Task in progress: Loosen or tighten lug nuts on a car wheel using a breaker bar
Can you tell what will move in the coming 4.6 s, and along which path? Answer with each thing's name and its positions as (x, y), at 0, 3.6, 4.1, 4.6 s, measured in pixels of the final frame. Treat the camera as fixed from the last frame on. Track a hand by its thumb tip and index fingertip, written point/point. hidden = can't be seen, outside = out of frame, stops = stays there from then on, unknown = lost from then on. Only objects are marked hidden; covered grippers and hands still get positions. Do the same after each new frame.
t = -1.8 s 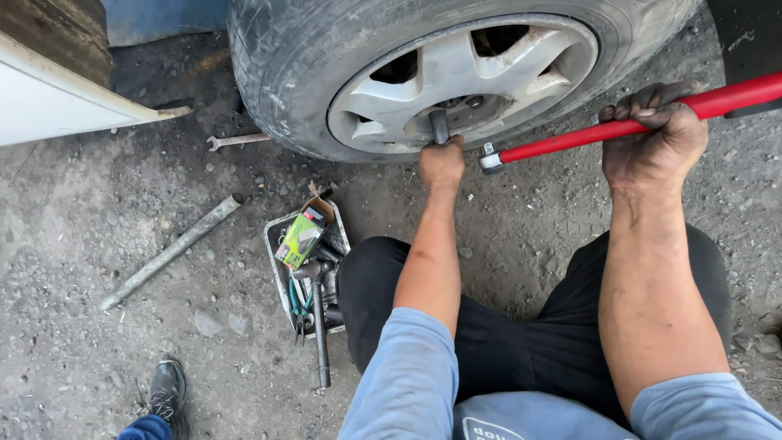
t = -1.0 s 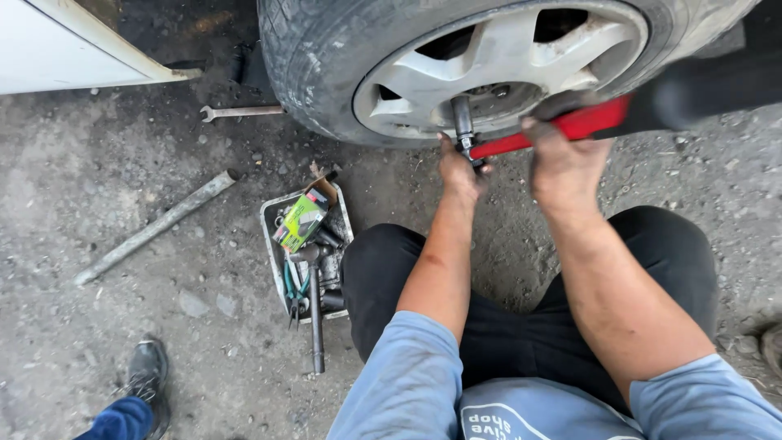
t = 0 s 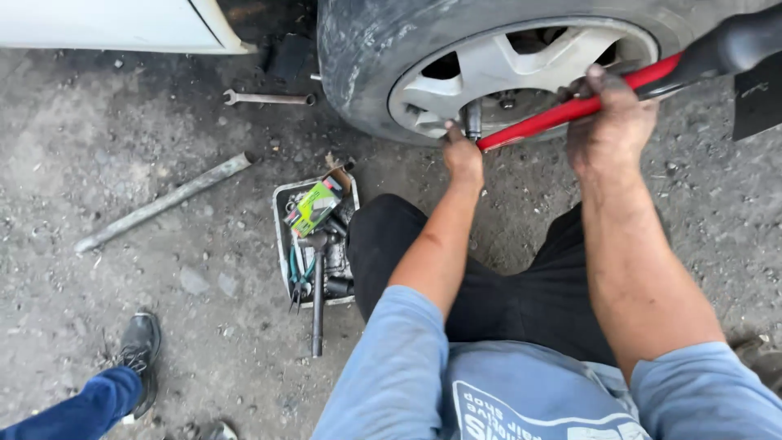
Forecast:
red torque wrench with black handle: (623, 88) (630, 142) (657, 117) (672, 142)
deep steel socket: (473, 120) (461, 133) (483, 116) (534, 84)
left hand: (447, 122)/(457, 133) (351, 34)/(323, 11) (480, 118)/(491, 133) (518, 101)/(524, 114)
right hand: (587, 71)/(607, 77) outside unknown

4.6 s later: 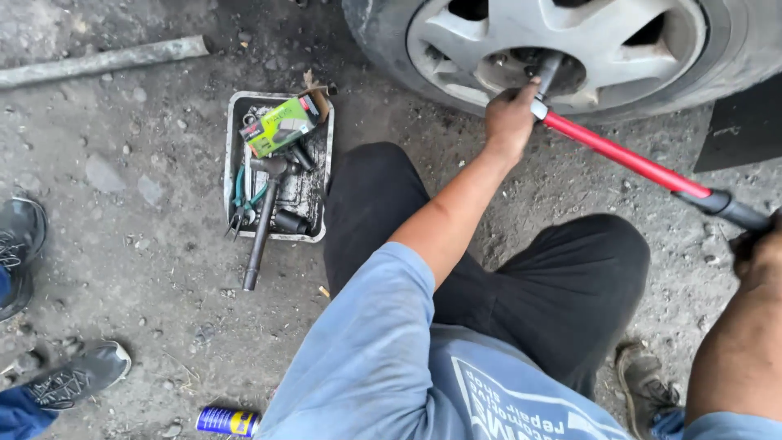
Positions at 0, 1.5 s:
red torque wrench with black handle: (648, 169) (618, 184)
deep steel socket: (547, 73) (546, 90)
left hand: (539, 82)/(536, 100) (567, 106)/(549, 97)
right hand: (771, 216)/(757, 226) (700, 219)/(702, 226)

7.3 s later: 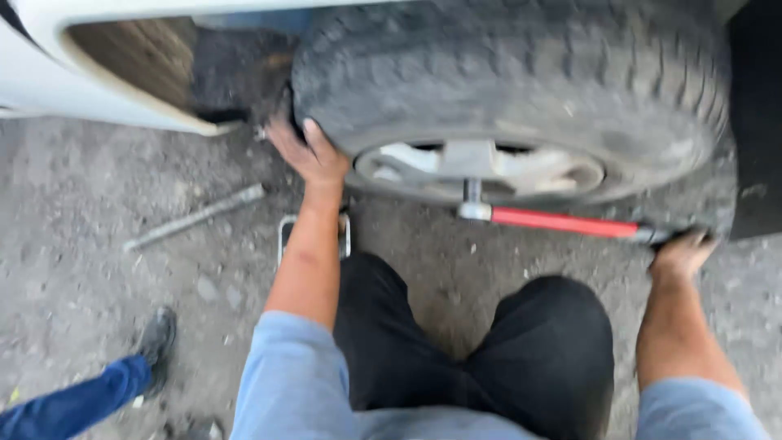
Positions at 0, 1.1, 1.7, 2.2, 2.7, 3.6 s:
red torque wrench with black handle: (580, 226) (572, 226) (618, 232) (612, 227) (595, 215) (581, 202)
deep steel socket: (473, 191) (466, 189) (481, 199) (500, 190) (481, 180) (472, 168)
left hand: (322, 134)/(305, 123) (317, 140)/(298, 125) (319, 137)/(306, 129) (334, 134)/(313, 131) (334, 108)/(312, 105) (353, 139)/(333, 147)
right hand: (701, 237)/(701, 230) (681, 232)/(672, 237) (760, 229)/(764, 233) (713, 250)/(728, 243) (709, 212)/(714, 220) (681, 194)/(685, 197)

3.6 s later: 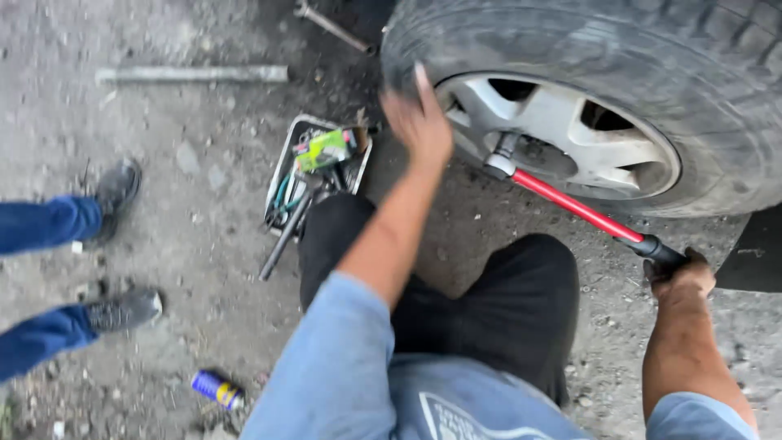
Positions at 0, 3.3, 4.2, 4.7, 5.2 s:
red torque wrench with black handle: (593, 218) (626, 256) (628, 261) (617, 235) (634, 248)
deep steel socket: (506, 144) (517, 171) (516, 177) (533, 155) (535, 163)
right hand: (686, 245)/(685, 249) (761, 307)/(735, 303) (746, 308)/(747, 312) (726, 289)/(726, 283) (750, 294)/(750, 293)

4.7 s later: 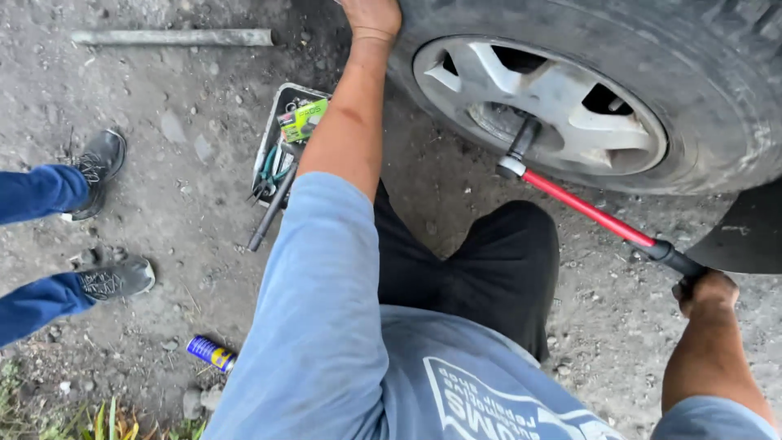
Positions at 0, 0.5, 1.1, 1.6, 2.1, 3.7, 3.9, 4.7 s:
red torque wrench with black handle: (605, 220) (620, 233) (624, 269) (409, 199) (262, 227) (235, 128) (228, 109) (261, 107)
deep steel socket: (524, 138) (525, 147) (524, 179) (281, 120) (251, 128) hidden hidden hidden
left hand: (384, 3)/outside (400, 87)/(375, 92) (523, 192)/(515, 202) (299, 138)/(296, 138) (261, 146)/(272, 156) unknown
right hand: (708, 275)/(708, 269) (729, 280)/(729, 279) (750, 318)/(756, 312) (521, 234)/(534, 232) (261, 298)/(276, 270) (296, 261)/(312, 217) (356, 255)/(372, 230) (326, 258)/(357, 227)

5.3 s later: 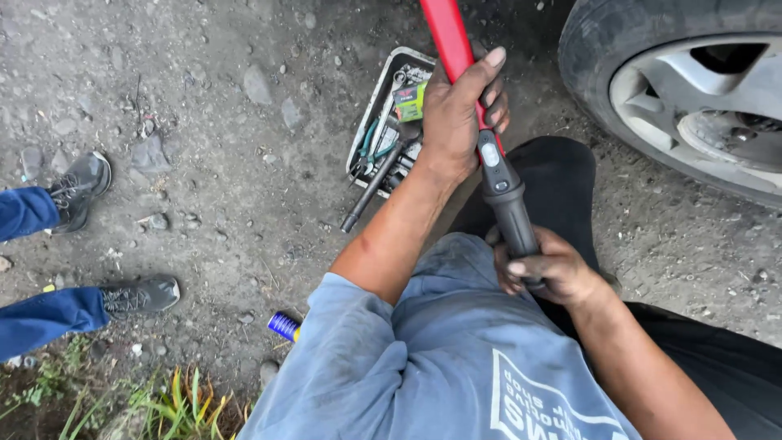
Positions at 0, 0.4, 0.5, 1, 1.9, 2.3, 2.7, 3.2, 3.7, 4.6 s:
red torque wrench with black handle: (462, 71) (470, 71) (466, 74) (469, 74) (477, 78) (482, 75) (487, 77) (486, 80) (479, 82) (467, 82)
left hand: (498, 62)/(481, 74) (515, 62)/(491, 67) (513, 61)/(490, 67) (510, 64)/(488, 64) (520, 69)/(497, 69) (524, 66)/(502, 68) (530, 71)/(510, 70) (528, 73)/(509, 72) (519, 76)/(499, 76) (511, 78)/(491, 78)
right hand: (510, 271)/(494, 239) (514, 280)/(495, 252) (501, 270)/(494, 240) (492, 253)/(507, 240) (517, 282)/(503, 265) (503, 251)/(519, 239) (505, 271)/(507, 245) (500, 255)/(519, 242) (500, 254)/(517, 247) (509, 266)/(505, 246)

